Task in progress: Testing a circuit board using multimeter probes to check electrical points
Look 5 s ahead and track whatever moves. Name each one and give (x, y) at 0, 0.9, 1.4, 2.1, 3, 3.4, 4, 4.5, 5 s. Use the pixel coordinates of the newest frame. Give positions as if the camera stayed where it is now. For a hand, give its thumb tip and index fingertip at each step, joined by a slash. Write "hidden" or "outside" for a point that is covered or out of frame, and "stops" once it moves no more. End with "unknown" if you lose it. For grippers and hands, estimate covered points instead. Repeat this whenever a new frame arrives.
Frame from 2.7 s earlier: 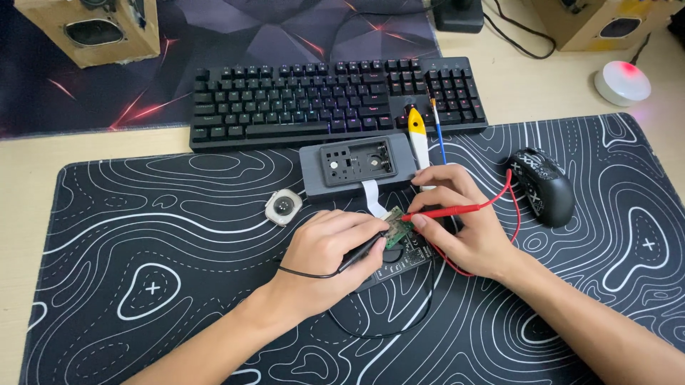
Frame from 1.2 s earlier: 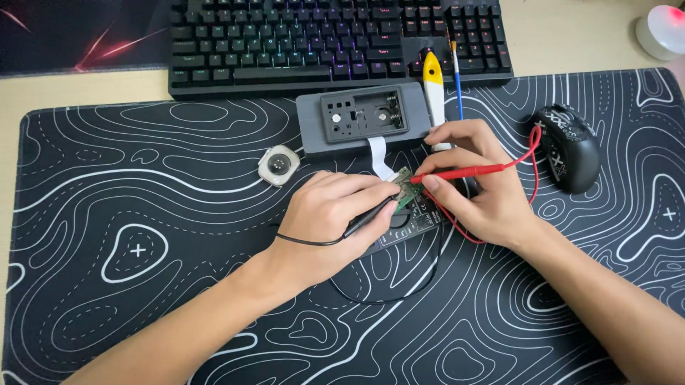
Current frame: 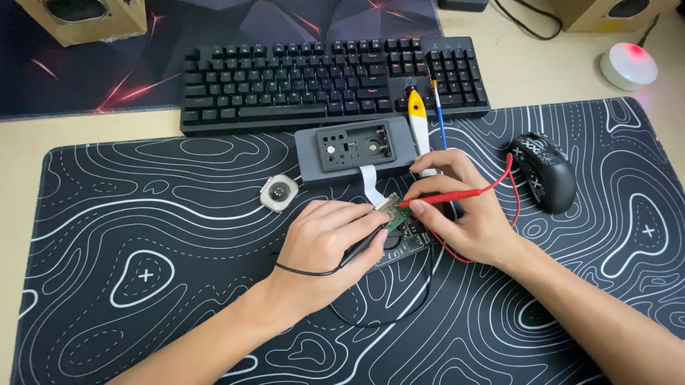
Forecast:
black multimeter probe: (362, 246) (357, 244) (359, 245) (359, 246) (351, 236) (356, 242) (357, 243) (347, 235) (359, 244)

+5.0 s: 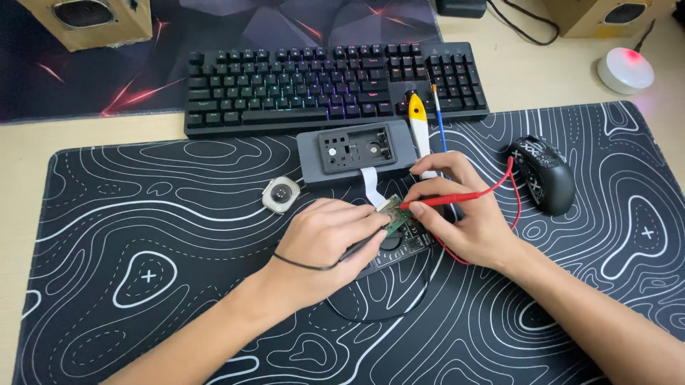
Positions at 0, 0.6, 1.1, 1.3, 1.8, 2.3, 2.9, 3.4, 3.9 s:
red multimeter probe: (441, 200) (442, 201) (443, 202) (441, 202) (442, 201) (439, 201) (441, 203) (439, 211) (440, 218)
black multimeter probe: (361, 245) (351, 240) (358, 248) (357, 247) (358, 253) (358, 256) (352, 252) (350, 257) (354, 259)

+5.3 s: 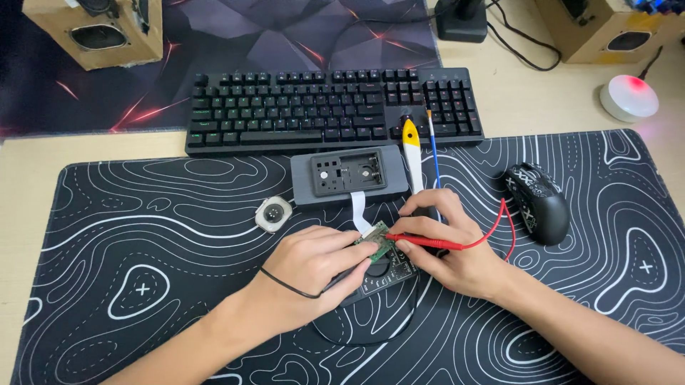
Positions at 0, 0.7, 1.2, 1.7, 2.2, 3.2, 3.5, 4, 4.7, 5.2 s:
red multimeter probe: (426, 242) (426, 244) (432, 237) (435, 231) stops
black multimeter probe: (337, 279) (334, 277) (336, 282) (326, 266) (328, 260) (325, 255) (327, 256) stops

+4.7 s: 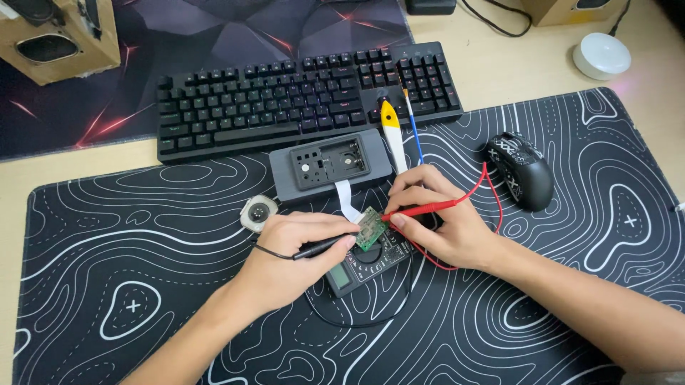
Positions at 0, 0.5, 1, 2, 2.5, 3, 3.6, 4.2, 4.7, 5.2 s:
black multimeter probe: (318, 248) (321, 249) (319, 247) (319, 245) (330, 250) (330, 261) (337, 262) (334, 264) stops
left hand: (349, 243)/(363, 231) (352, 242)/(364, 230) (353, 239)/(366, 228) (352, 240)/(366, 228) (360, 241)/(368, 228) (360, 249)/(368, 234) stops

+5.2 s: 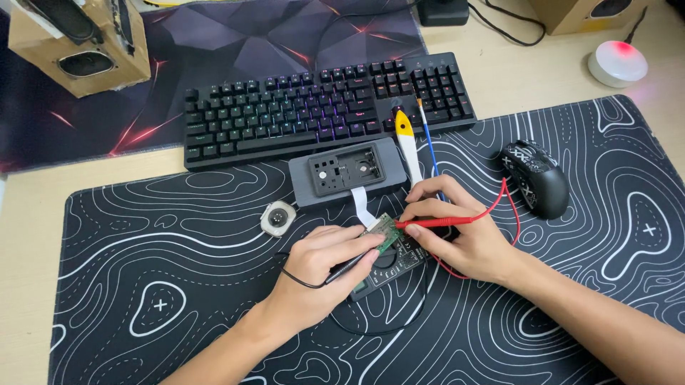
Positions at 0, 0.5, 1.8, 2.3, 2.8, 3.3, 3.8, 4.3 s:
black multimeter probe: (346, 268) (345, 265) (340, 254) stops
left hand: (375, 255)/(385, 239) (374, 253)/(384, 237) (369, 247)/(376, 233) (360, 248)/(371, 235) stops

